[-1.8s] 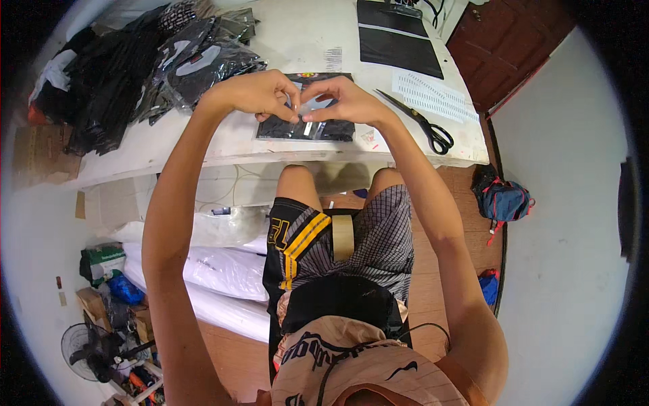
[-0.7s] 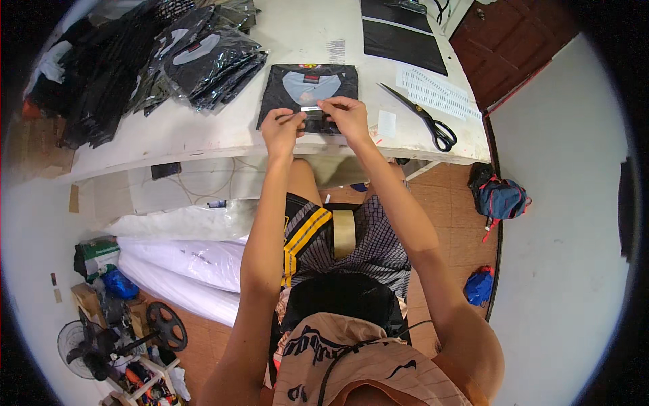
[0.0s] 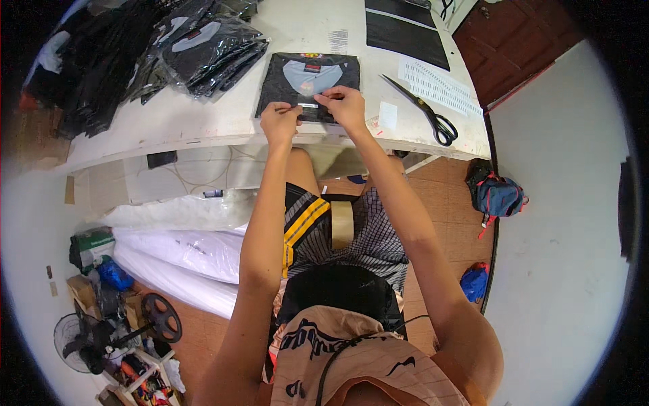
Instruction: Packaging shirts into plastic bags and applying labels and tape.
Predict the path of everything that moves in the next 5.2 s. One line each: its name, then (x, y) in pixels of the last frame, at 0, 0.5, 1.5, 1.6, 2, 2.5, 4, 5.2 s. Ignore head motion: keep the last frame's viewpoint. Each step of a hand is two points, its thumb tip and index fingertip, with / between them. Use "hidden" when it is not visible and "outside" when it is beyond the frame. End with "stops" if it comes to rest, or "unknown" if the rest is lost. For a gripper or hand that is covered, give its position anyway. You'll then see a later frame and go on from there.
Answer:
small white label sheet: (387, 116) (387, 116) (387, 116) (387, 116) (387, 116) (387, 116) (387, 116) (368, 141)
left hand: (301, 106)/(289, 106) (301, 106)/(289, 107) (290, 104)/(284, 105) (289, 105)/(284, 107) (265, 111)/(261, 116) (305, 116)/(298, 99) (258, 81)/(255, 83) (362, 146)/(364, 147)
right hand: (316, 97)/(324, 98) (314, 102)/(324, 96) (299, 98)/(326, 91) (298, 98)/(326, 91) (286, 108)/(325, 84) (303, 144)/(312, 100) (349, 166)/(359, 143) (414, 142)/(416, 131)

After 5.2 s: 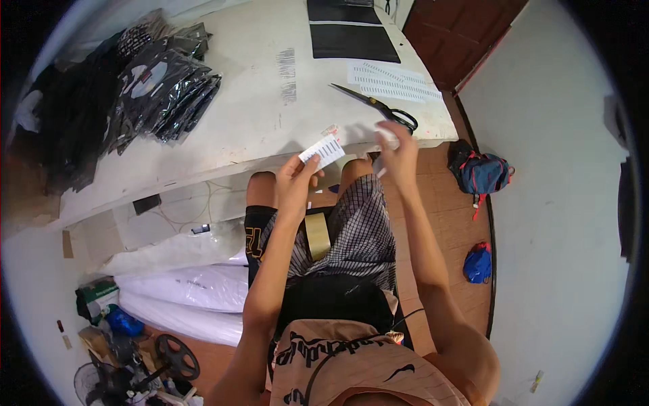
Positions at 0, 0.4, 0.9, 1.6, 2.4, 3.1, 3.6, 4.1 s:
black scissors: (380, 107) (378, 104) (365, 166) (337, 186) stops
small white label sheet: (322, 152) (314, 149) (313, 134) (309, 144) stops
left hand: (323, 157)/(325, 158) (309, 154)/(313, 153) (310, 140)/(312, 127) (318, 148)/(315, 138) stops
right hand: (376, 142)/(376, 130) (404, 131)/(403, 115) (382, 177)/(375, 188) (342, 224)/(347, 223) (339, 224)/(348, 223) (338, 224)/(347, 224) (338, 223)/(349, 225) (336, 216)/(348, 221)

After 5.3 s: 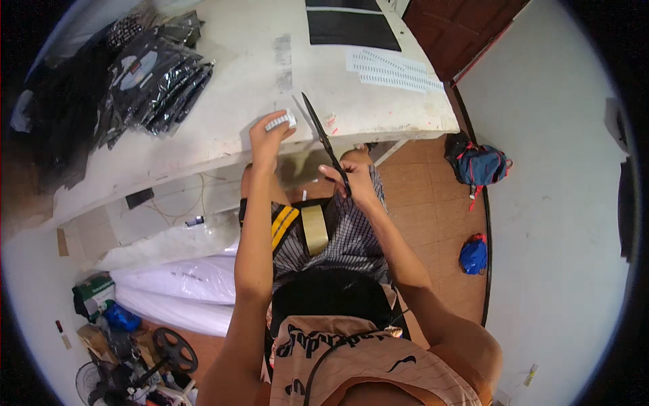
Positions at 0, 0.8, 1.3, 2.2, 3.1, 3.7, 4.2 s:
bagged dark shirt with yellow logo: (152, 78) (152, 78) (152, 78) (152, 78) (152, 78) (151, 77) (113, 91)
black scissors: (329, 149) (336, 144) (371, 137) (336, 108) (351, 83) stops
small white label sheet: (280, 122) (234, 120) (234, 120) (234, 120) hidden hidden hidden
white label strip: hidden (307, 107) (274, 103) (224, 101) (230, 100) stops
left hand: (286, 123)/(285, 113) (315, 109)/(309, 96) (265, 119)/(261, 115) (231, 103)/(228, 99) (231, 103)/(229, 102) (231, 107)/(231, 104) (234, 108)/(233, 108)
right hand: (323, 171)/(337, 184) (342, 168)/(354, 182) (374, 159)/(382, 176) (348, 130)/(356, 126) (298, 89)/(299, 80) (171, 66)/(188, 59) (101, 44)/(100, 40)

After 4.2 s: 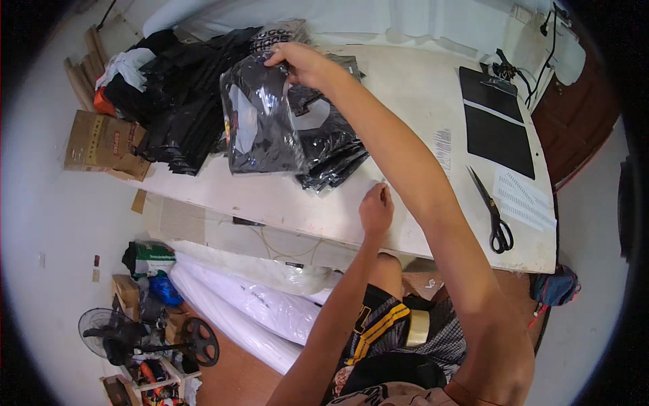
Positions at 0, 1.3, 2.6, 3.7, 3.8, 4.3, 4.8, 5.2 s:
bagged dark shirt with yellow logo: (263, 117) (284, 93) (284, 93) (284, 93) (284, 93) (284, 93) (284, 93) hidden
bagged dark V-neck shirt: (324, 126) (417, 187) (426, 201) stops
white label strip: (384, 184) hidden (429, 226) stops
left hand: (384, 191)/(382, 190) (380, 231)/(382, 228) (412, 223)/(415, 212) (411, 223)/(414, 217) (411, 223)/(414, 217) (409, 222)/(411, 214) (402, 306)/(404, 296) (404, 328)/(403, 319)
right hand: (263, 61)/(262, 55) (451, 188)/(453, 182) (441, 221)/(443, 206) (441, 222)/(443, 206) (441, 221)/(443, 205) (440, 223)/(442, 207) (459, 256)/(459, 250) (427, 330)/(433, 314)

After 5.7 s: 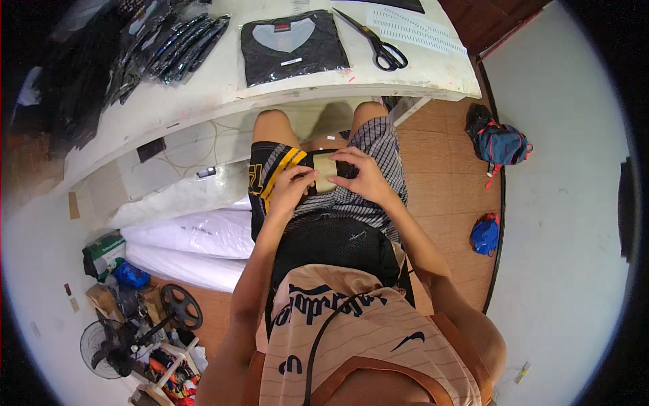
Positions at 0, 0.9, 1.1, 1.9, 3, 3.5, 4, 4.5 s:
left hand: (315, 174)/(315, 174) (334, 187)/(321, 153) (336, 187)/(321, 151) (312, 172)/(330, 185) (312, 173)/(322, 180) (306, 180)/(313, 186) (312, 146)/(306, 129) (311, 140)/(317, 155)
right hand: (333, 180)/(333, 158) (335, 166)/(333, 159) (333, 163)/(332, 157) (339, 187)/(335, 179) (337, 166)/(324, 147) (342, 166)/(323, 145) (328, 151)/(326, 145) (332, 140)/(327, 142)

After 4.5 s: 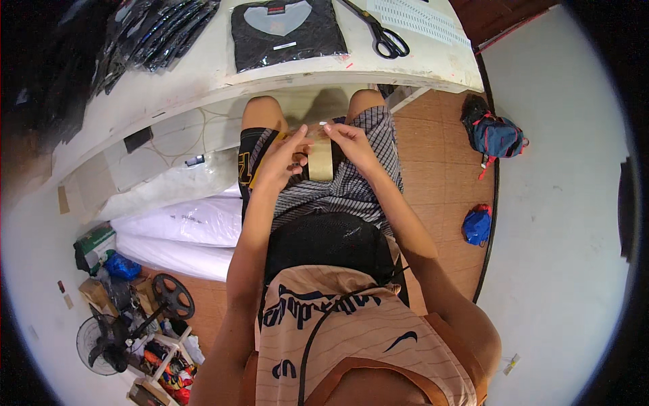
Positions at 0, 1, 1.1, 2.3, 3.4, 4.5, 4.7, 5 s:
black scissors: (373, 24) (375, 22) (376, 22) (383, 174) (367, 163) (388, 29) (379, 27) (379, 27)
roll of packing tape: (320, 160) (322, 160) (320, 161) (307, 158) (304, 159) (312, 160) stops
piece of clear tape: hidden hidden hidden hidden hidden (314, 163) (317, 137) (330, 172)
left hand: (304, 130)/(310, 145) (309, 149)/(314, 153) (309, 149)/(314, 154) (311, 179)/(318, 180) (312, 179)/(319, 182) (311, 169)/(316, 165) (305, 145)/(290, 128) (316, 168)/(253, 119)
right hand: (326, 130)/(321, 131) (382, 42)/(388, 37) (382, 42)/(389, 37) (425, 188)/(427, 191) (406, 178)/(416, 168) (404, 53)/(409, 41) (370, 60)/(367, 68) (324, 128)/(319, 155)

